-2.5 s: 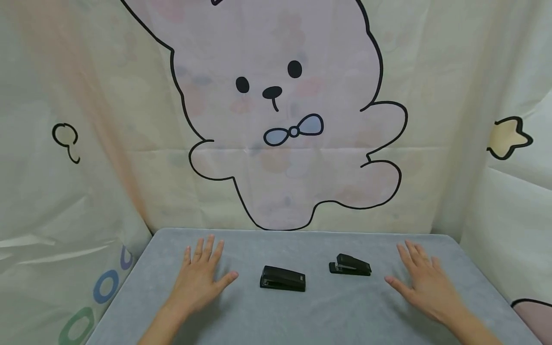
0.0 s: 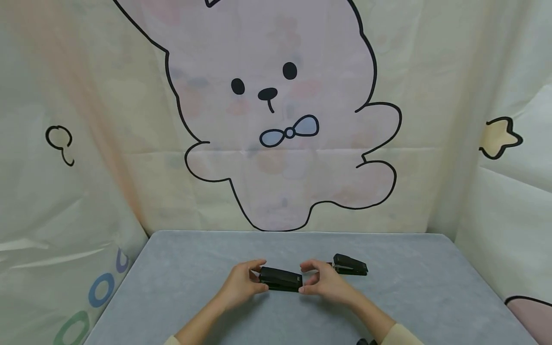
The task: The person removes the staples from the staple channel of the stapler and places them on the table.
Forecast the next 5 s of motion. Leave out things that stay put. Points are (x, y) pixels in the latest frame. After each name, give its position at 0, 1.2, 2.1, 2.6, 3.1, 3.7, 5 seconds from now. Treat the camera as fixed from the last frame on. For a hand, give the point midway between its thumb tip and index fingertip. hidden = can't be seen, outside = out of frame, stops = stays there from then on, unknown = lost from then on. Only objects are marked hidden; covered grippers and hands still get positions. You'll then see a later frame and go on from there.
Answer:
black stapler: (281, 279) (293, 285) (306, 306) (306, 310) (300, 310) (295, 308) (300, 309)
left hand: (271, 277) (284, 288) (295, 312) (294, 315) (285, 317) (290, 322) (289, 321)
right hand: (303, 280) (313, 291) (328, 314) (327, 313) (304, 305) (292, 311) (301, 304)

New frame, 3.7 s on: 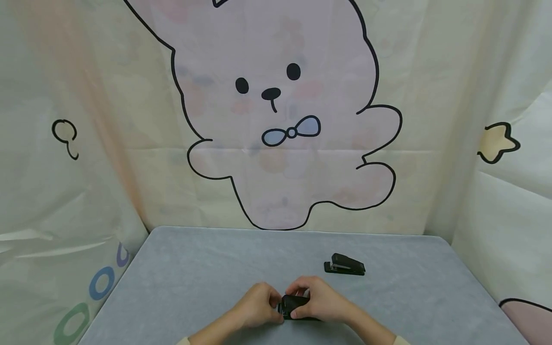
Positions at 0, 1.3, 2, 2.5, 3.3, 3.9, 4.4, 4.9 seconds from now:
black stapler: (294, 306) (299, 306) (309, 308) (313, 309) (316, 309) (320, 310) stops
right hand: (291, 308) (300, 301) (314, 295) (327, 294) (346, 296) (365, 303) (371, 308) (373, 311)

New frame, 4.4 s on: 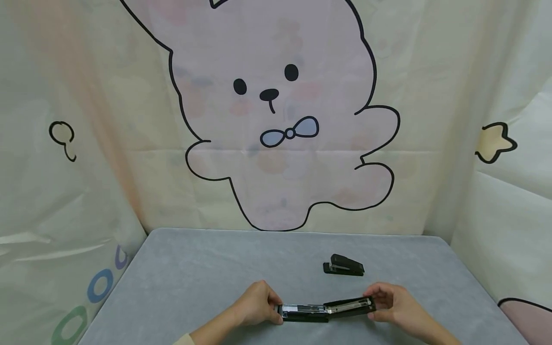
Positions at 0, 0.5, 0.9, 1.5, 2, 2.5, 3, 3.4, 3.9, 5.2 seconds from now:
black stapler: (321, 311) (321, 312) (321, 312) (321, 312) (320, 312) (311, 313) (299, 314) (295, 315) (294, 315) (290, 316)
right hand: (370, 309) (372, 311) (377, 299) (364, 290) (340, 294) (321, 305) (306, 317) (302, 318) (301, 313) (296, 313)

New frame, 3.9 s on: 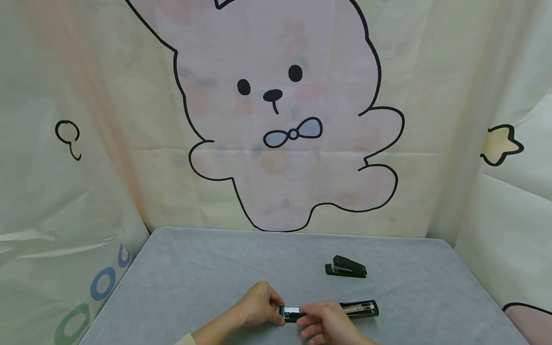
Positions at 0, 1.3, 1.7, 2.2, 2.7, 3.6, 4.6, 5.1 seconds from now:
black stapler: (296, 316) (292, 317) (291, 316) (308, 314) (320, 313) stops
silver strip of staples: (292, 310) (292, 308) (292, 308) (302, 301) (327, 298) (373, 295) (400, 299) (402, 305)
right hand: (303, 315) (298, 314) (300, 313) (313, 305) (337, 302) (388, 296) (414, 300) (414, 309)

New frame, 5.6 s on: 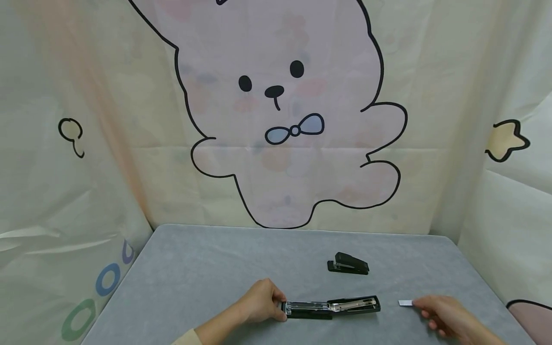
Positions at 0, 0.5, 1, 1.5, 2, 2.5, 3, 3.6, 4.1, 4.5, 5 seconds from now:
black stapler: (326, 309) (325, 309) (325, 310) (326, 309) (325, 310) (325, 310) (321, 309) (299, 299) (276, 291) (261, 288) (250, 287)
left hand: (290, 317) (290, 317) (290, 316) (290, 317) (290, 318) (290, 319) (285, 315) (263, 303) (240, 295) (225, 291) (215, 293)
right hand: (421, 308) (421, 306) (408, 307) (388, 304) (375, 306) (369, 306) (360, 297) (336, 290) (310, 284) (292, 283) (280, 282)

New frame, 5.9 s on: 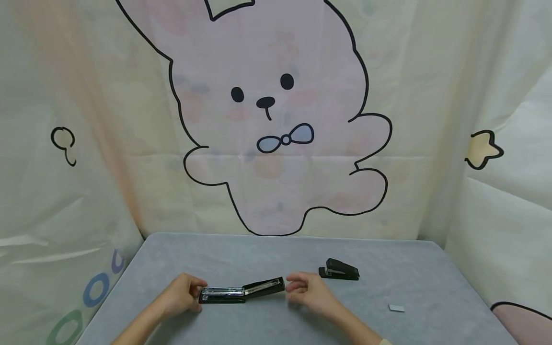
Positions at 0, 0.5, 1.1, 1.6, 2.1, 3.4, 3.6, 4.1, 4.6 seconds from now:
black stapler: (340, 270) (340, 270) (340, 270) (340, 270) (340, 270) (341, 270) (341, 271) (342, 276) (344, 287)
left hand: (207, 300) (236, 272) (275, 260) (308, 259) (329, 261) (337, 269) (337, 271) (338, 275) (339, 288)
right hand: (290, 290) (316, 280) (346, 273) (365, 271) (368, 268) (358, 276) (358, 278) (359, 283) (361, 295)

